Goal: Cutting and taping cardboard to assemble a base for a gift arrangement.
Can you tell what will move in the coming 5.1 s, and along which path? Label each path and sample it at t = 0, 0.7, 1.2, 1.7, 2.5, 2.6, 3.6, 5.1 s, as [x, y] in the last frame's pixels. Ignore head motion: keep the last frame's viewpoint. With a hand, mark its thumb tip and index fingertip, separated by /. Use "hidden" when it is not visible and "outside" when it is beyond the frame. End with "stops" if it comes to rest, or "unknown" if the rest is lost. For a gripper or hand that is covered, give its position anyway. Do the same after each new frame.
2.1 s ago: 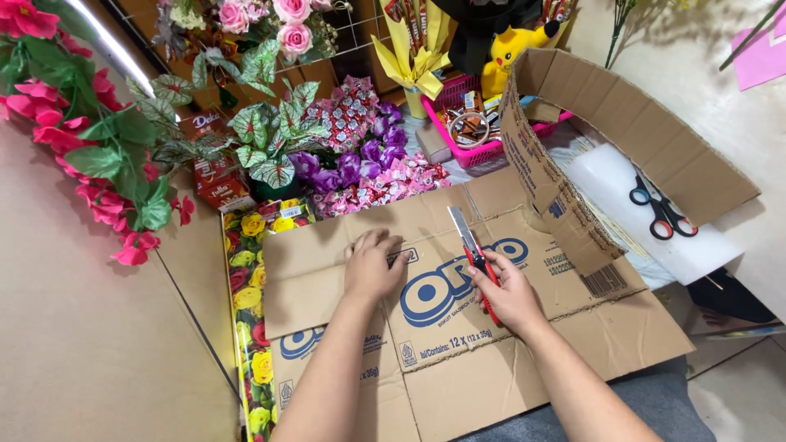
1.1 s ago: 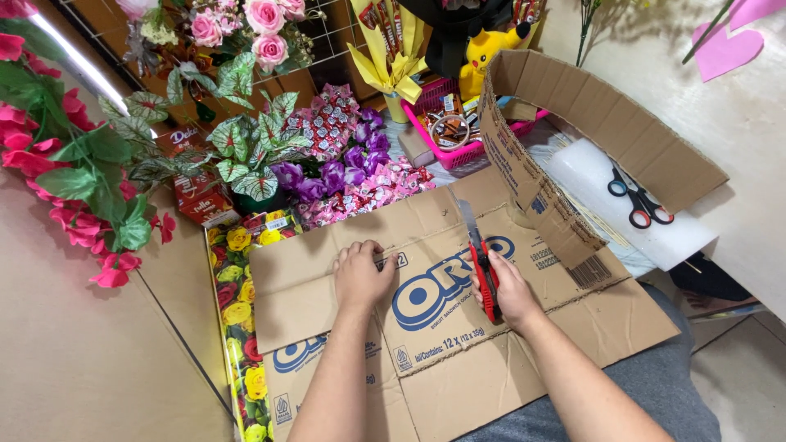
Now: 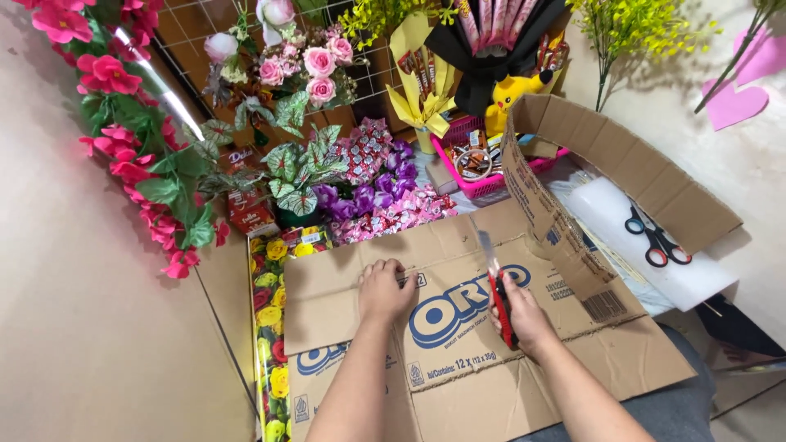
right hand: [509, 277]/[491, 307] [497, 283]/[481, 312] [505, 277]/[487, 305] [500, 280]/[484, 308] [499, 276]/[483, 307] [503, 274]/[484, 306] [500, 281]/[490, 299] [513, 273]/[504, 264]

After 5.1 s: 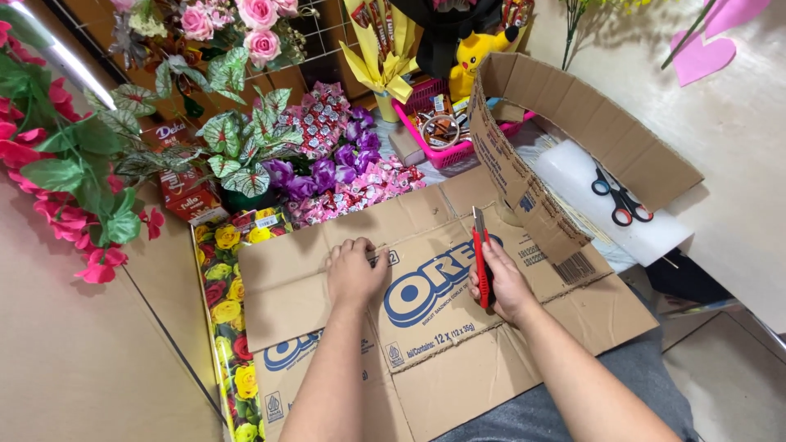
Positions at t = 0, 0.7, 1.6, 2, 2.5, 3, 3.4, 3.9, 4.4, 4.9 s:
right hand: [486, 244]/[475, 235] [467, 265]/[475, 228] [478, 250]/[472, 233] [469, 274]/[466, 237] [466, 276]/[463, 240] [467, 275]/[461, 242] [470, 269]/[462, 243] [469, 269]/[463, 242] [469, 270]/[462, 242] [473, 262]/[463, 242]

